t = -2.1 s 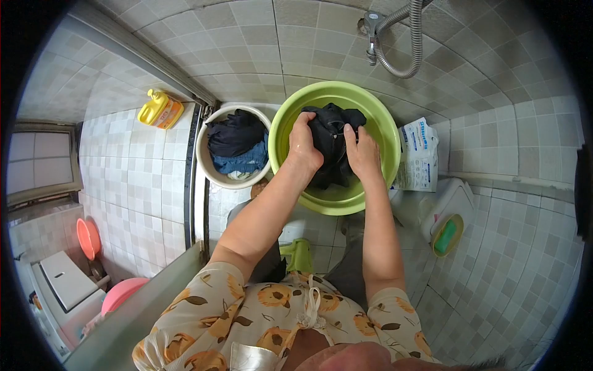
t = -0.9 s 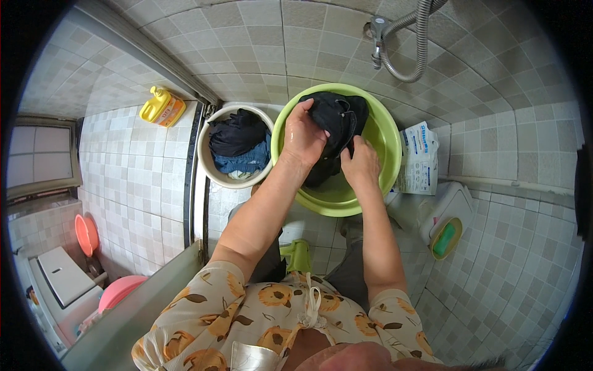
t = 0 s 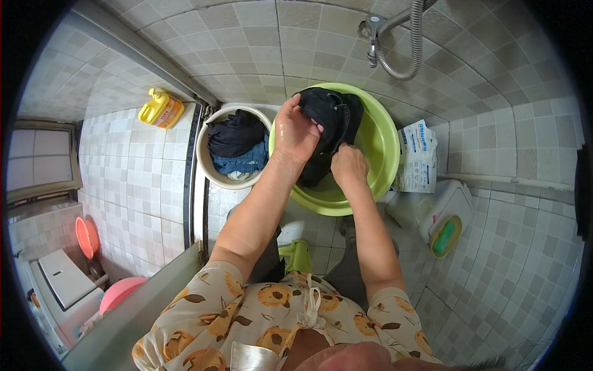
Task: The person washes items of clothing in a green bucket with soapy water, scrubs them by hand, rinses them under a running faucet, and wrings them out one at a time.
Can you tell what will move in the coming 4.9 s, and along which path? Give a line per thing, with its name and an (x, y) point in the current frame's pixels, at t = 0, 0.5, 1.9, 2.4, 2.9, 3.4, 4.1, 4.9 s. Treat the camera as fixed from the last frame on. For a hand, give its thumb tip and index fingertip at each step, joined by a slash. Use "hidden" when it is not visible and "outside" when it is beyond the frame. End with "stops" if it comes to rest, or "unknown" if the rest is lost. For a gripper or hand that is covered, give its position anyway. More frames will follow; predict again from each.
black garment: (331, 122) (331, 121) (330, 134) (327, 149) (338, 156) (342, 145) (332, 139) (336, 153)
left hand: (297, 95)/(317, 93) (298, 96)/(319, 93) (294, 108)/(315, 114) (320, 119)/(334, 124) (332, 130)/(341, 134) (346, 123)/(350, 135) (314, 106)/(328, 110) (335, 132)/(343, 134)
right hand: (336, 153)/(342, 150) (327, 158)/(335, 152) (309, 155)/(315, 148) (337, 131)/(341, 136) (357, 123)/(358, 128) (374, 126)/(371, 128) (352, 148)/(361, 123) (358, 131)/(358, 136)

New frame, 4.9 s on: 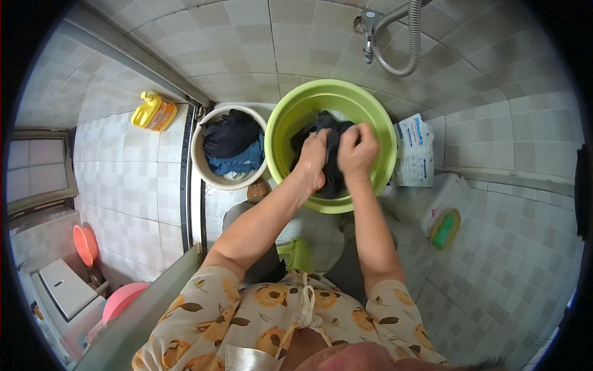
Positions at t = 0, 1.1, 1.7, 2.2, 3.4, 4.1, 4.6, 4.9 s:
black garment: (331, 150) (359, 142) (325, 139) (337, 139) (319, 145) (311, 161) (314, 152) (327, 131)
left hand: (329, 129)/(337, 130) (340, 149)/(341, 147) (305, 108)/(317, 107) (300, 110)/(317, 123) (325, 159)/(313, 160) (318, 174)/(310, 176) (333, 155)/(323, 150) (318, 127)/(311, 142)
right hand: (352, 127)/(352, 132) (407, 129)/(395, 121) (344, 148)/(349, 137) (387, 127)/(382, 119) (327, 161)/(336, 134) (319, 174)/(320, 151) (319, 149)/(329, 138) (347, 123)/(350, 124)

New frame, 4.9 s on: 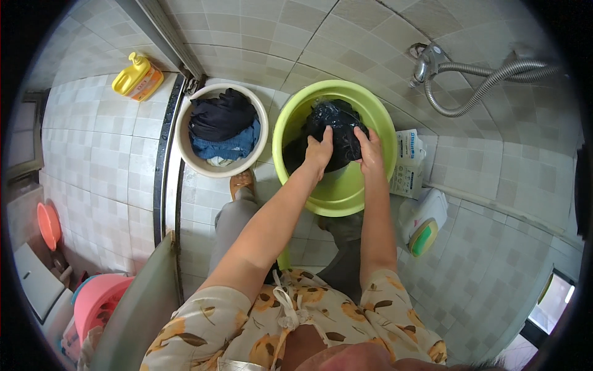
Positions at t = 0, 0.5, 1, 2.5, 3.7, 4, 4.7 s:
black garment: (334, 133) (348, 129) (351, 144) (367, 164) (363, 167) (328, 158) (332, 141)
left hand: (328, 127)/(312, 139) (342, 120)/(346, 121) (371, 161)/(363, 159) (356, 156)/(361, 146) (334, 150)/(335, 138) (320, 114)/(331, 117) (350, 125)/(360, 115)
right hand: (356, 130)/(356, 130) (368, 134)/(374, 131) (404, 145)/(378, 140) (408, 159)/(406, 145) (416, 171)/(411, 152) (357, 176)/(347, 159) (359, 148)/(369, 129)

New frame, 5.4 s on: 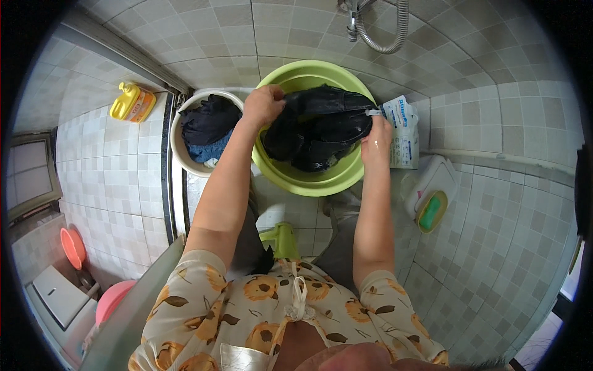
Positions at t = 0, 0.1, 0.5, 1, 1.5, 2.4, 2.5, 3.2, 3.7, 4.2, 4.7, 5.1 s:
black garment: (317, 124) (321, 126) (337, 115) (343, 121) (309, 114) (335, 130) (339, 133) (340, 125) (317, 132) (328, 124) (302, 133) (305, 137)
left hand: (282, 97)/(283, 94) (280, 101)/(279, 98) (314, 145)/(327, 134) (293, 131)/(291, 126) (290, 85)/(295, 82) (302, 94)/(286, 94) (309, 102)/(292, 108) (307, 111)/(317, 112) (301, 110)/(316, 114) (307, 108)/(319, 115) (303, 148)/(293, 146) (310, 154)/(307, 150)
right hand: (371, 110)/(361, 112) (381, 109)/(372, 104) (391, 113)/(378, 101) (413, 120)/(406, 109) (344, 123)/(356, 110) (378, 108)/(371, 103) (380, 109)/(373, 103) (370, 109)/(366, 103) (323, 112)/(333, 110) (363, 100)/(368, 97) (307, 157)/(315, 124) (305, 152)/(306, 138)

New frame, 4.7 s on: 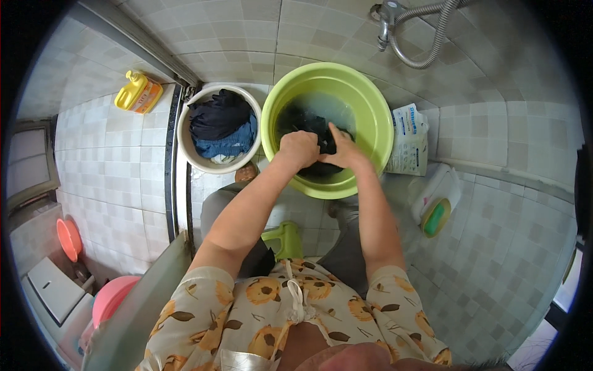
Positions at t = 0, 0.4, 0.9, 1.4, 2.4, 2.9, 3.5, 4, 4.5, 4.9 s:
black garment: (317, 134) (316, 138) (320, 130) (355, 120) (373, 107) (346, 107) (211, 91) (222, 120) (217, 123) (217, 123)
left hand: (319, 150)/(308, 147) (327, 156)/(324, 152) (324, 151)/(324, 145) (339, 146)/(326, 103) (361, 118)/(360, 106) (331, 110)/(339, 107) (186, 97)/(194, 88) (216, 152)/(212, 127) (280, 113)/(265, 88) (275, 114)/(272, 87)
right hand: (320, 159)/(330, 126) (315, 153)/(316, 138) (323, 131)/(326, 123) (385, 112)/(384, 103) (396, 123)/(382, 105) (373, 113)/(367, 108) (235, 105)/(258, 81) (317, 115)/(322, 108) (317, 158)/(323, 147) (286, 144)/(293, 138)

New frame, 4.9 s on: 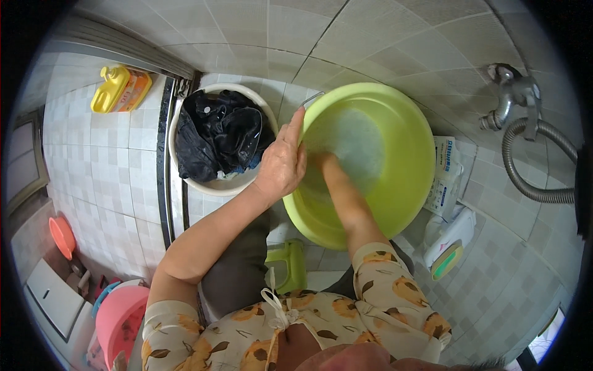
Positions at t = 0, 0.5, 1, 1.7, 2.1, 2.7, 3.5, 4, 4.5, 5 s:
green plastic bucket: (357, 164) (357, 165) (357, 164) (358, 162) (375, 203) (370, 235) (366, 280) (363, 289) (361, 292) (360, 284)
left hand: (298, 147)/(298, 109) (297, 146)/(298, 108) (297, 135)/(290, 100) (307, 183)/(294, 164) (314, 208)/(309, 196) (335, 215)/(327, 198) (367, 301)/(357, 295) (363, 319)/(360, 311) (351, 326)/(360, 312) (349, 324)/(364, 310)
right hand: (297, 153)/(305, 144) (298, 139)/(294, 140) (307, 213)/(308, 195) (364, 218)/(367, 218) (368, 254)/(366, 251) (345, 287)/(347, 285) (328, 308)/(336, 301) (364, 313)/(362, 301) (363, 317)/(365, 310) (357, 314)/(361, 305)

